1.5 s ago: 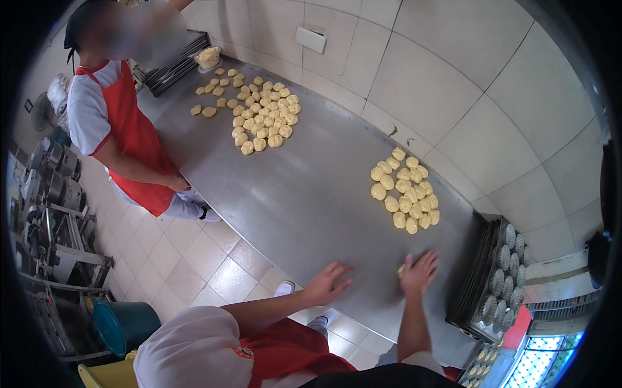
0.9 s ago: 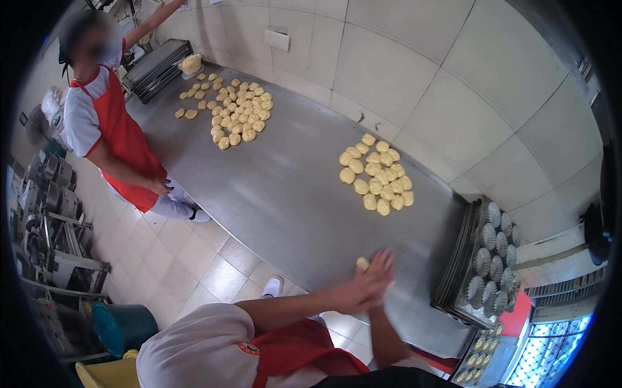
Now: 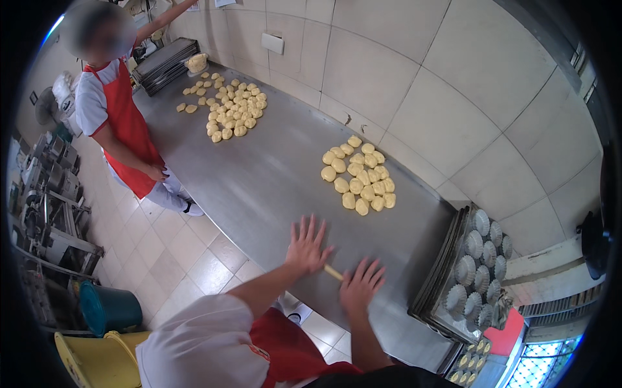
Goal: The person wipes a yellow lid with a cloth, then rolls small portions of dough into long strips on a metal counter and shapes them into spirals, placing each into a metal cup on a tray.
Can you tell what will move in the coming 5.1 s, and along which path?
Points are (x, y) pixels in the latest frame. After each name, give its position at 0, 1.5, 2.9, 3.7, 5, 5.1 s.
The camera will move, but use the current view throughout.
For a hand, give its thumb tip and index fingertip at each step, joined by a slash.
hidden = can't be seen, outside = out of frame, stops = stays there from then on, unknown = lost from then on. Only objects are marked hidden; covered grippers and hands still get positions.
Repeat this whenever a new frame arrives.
yellow dough piece: (333, 273) (331, 303) (453, 296) stops
yellow dough piece: (362, 207) (362, 207) (342, 272) (330, 297) (338, 278) (349, 259)
left hand: (331, 247)/(322, 221) (330, 289)/(336, 292) (338, 264)/(344, 262) (293, 246)/(300, 230) (339, 267)/(342, 242) (353, 234)/(352, 209)
right hand: (347, 274)/(367, 260) (340, 297)/(344, 293) (334, 276)/(349, 264) (301, 299)/(333, 286) (352, 280)/(370, 265) (371, 251)/(391, 238)

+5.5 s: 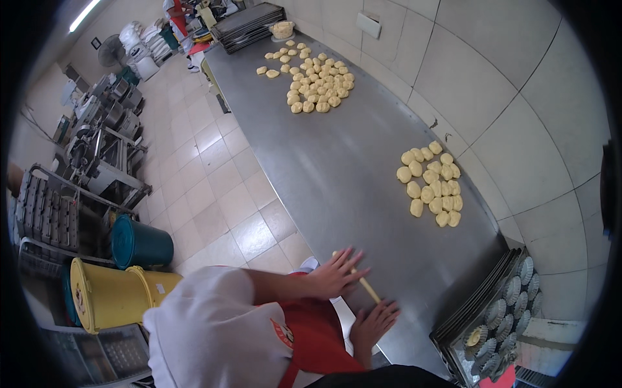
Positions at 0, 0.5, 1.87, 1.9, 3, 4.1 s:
yellow dough piece: (365, 284) (363, 280) (428, 333) (437, 336) (486, 348) (486, 348)
yellow dough piece: (416, 208) (416, 208) (416, 208) (416, 208) (409, 286) (394, 266)
left hand: (352, 288)/(366, 265) (338, 281)/(352, 267) (430, 341)/(448, 324) (439, 345)/(458, 326) (403, 280)/(412, 275) (345, 227)/(350, 211)
right hand: (363, 310)/(386, 300) (368, 318)/(385, 304) (432, 345)/(442, 335) (443, 346)/(453, 337) (402, 288)/(416, 274) (402, 263)/(431, 256)

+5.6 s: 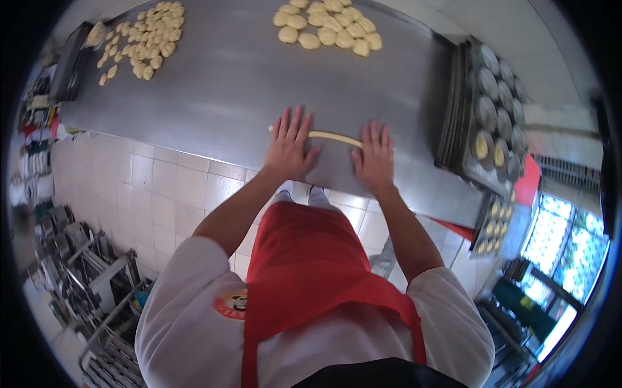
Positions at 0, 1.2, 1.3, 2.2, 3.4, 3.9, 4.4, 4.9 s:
yellow dough piece: (328, 136) (390, 193) (404, 180) (514, 172) stops
yellow dough piece: (374, 41) (374, 41) (374, 41) hidden (331, 162) (361, 137) (363, 109) (357, 155)
left hand: (318, 145)/(311, 115) (385, 186)/(393, 186) (410, 175)/(414, 176) (364, 43)/(370, 37) (355, 212)/(372, 184) (354, 147)/(366, 119) (347, 77)/(332, 52) (310, 157)/(311, 143)
right hand: (355, 155)/(364, 131) (415, 204)/(413, 192) (428, 195)/(425, 180) (508, 168)/(512, 162) (322, 176)/(346, 150) (364, 144)/(375, 119) (388, 88)/(403, 72) (393, 191)/(395, 188)

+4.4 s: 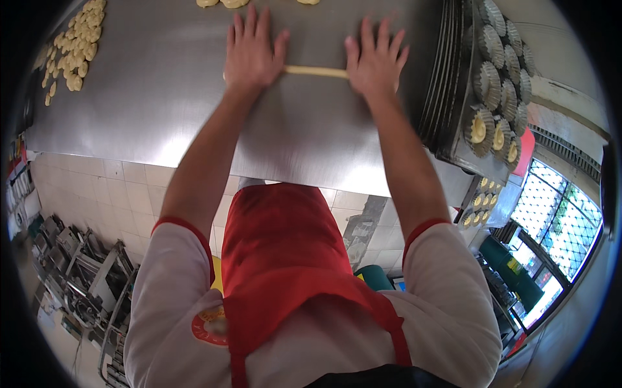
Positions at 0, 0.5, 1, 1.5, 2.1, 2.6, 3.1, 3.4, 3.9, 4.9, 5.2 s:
yellow dough piece: (315, 71) (309, 130) (302, 254) (362, 176) (475, 83) (487, 84) stops
yellow dough piece: (308, 1) (308, 1) (308, 1) (308, 1) (306, 66) (305, 124) (303, 61) (277, 147) (300, 118) (294, 129) (294, 140)
left hand: (287, 34)/(266, 7) (251, 139)/(252, 122) (300, 224)/(289, 210) (360, 175)/(369, 150) (292, 10)/(311, 1) (302, 125)/(301, 113) (222, 135)/(221, 115) (321, 198)/(329, 148) (305, 124)/(310, 86) (227, 136)/(231, 128) (246, 135)/(247, 124)
right hand: (348, 42)/(368, 19) (358, 172)/(361, 168) (329, 296)/(333, 278) (390, 190)/(378, 163) (479, 86)/(485, 75) (319, 145)/(326, 123) (295, 27)/(347, 7) (270, 155)/(299, 119) (304, 126)/(314, 90) (352, 156)/(353, 147) (345, 167)/(346, 164)

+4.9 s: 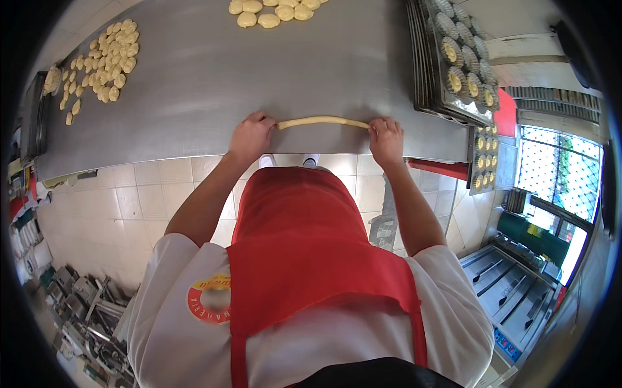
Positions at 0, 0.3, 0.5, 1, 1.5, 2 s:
yellow dough piece: (324, 119) (329, 121) (314, 171) (343, 168) (422, 95) (465, 62)
left hand: (271, 131)/(273, 124) (288, 127)/(287, 118) (306, 128)/(302, 118) (345, 158)/(348, 150) (429, 90)/(423, 84) (296, 27)/(295, 11)
right hand: (373, 131)/(372, 124) (375, 129)/(375, 126) (342, 177)/(335, 170) (366, 150)/(366, 136) (428, 101)/(426, 90) (465, 67)/(466, 56)

